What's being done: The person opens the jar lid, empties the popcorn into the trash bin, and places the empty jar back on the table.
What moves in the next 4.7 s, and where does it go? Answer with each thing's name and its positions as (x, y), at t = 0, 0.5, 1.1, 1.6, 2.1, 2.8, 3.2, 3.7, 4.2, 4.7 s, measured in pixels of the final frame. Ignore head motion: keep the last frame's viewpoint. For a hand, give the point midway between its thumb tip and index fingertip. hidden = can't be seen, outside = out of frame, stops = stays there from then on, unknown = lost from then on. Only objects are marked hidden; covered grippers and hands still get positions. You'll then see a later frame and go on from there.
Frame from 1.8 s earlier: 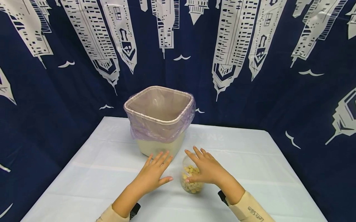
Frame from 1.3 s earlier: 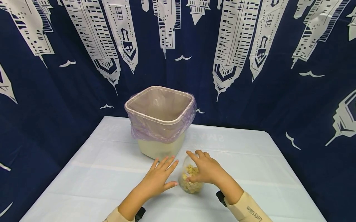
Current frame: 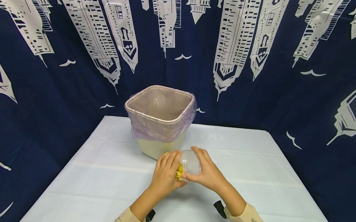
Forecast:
clear round jar lid: (194, 162) (194, 163) (192, 169) (196, 168) (195, 167) (197, 167) (195, 167) (196, 168) (213, 166) (221, 180)
right hand: (190, 161) (190, 163) (189, 175) (196, 158) (191, 164) (196, 160) (193, 162) (196, 168) (212, 164) (218, 177)

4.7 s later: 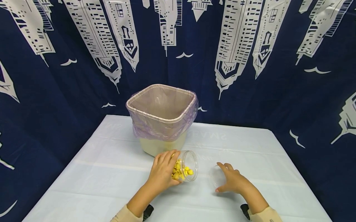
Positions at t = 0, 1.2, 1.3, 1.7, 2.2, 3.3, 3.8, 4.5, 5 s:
clear plastic jar: (180, 166) (179, 167) (179, 166) (180, 166) (180, 167) (147, 141) (136, 118) (139, 97) (140, 95)
yellow popcorn: (180, 170) (180, 172) (180, 171) (180, 171) (180, 172) (147, 146) (136, 124) (141, 102) (141, 97)
left hand: (185, 168) (184, 169) (184, 169) (184, 168) (184, 169) (150, 143) (138, 119) (149, 98) (153, 97)
right hand: (220, 177) (214, 127) (212, 120) (204, 105) (190, 108) stops

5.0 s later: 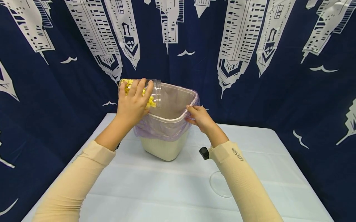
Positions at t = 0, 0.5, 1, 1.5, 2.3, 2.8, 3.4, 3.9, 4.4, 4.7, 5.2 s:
clear plastic jar: (141, 94) (145, 92) (149, 91) (152, 92) (147, 84) (152, 90) (171, 117) (178, 140) (180, 155) (179, 160) (180, 166)
yellow popcorn: (142, 96) (158, 103) (158, 115) hidden hidden hidden hidden hidden hidden hidden hidden
left hand: (153, 96) (159, 91) (167, 98) (168, 96) (152, 85) (153, 86) (171, 115) (178, 139) (181, 153) (181, 157) (181, 163)

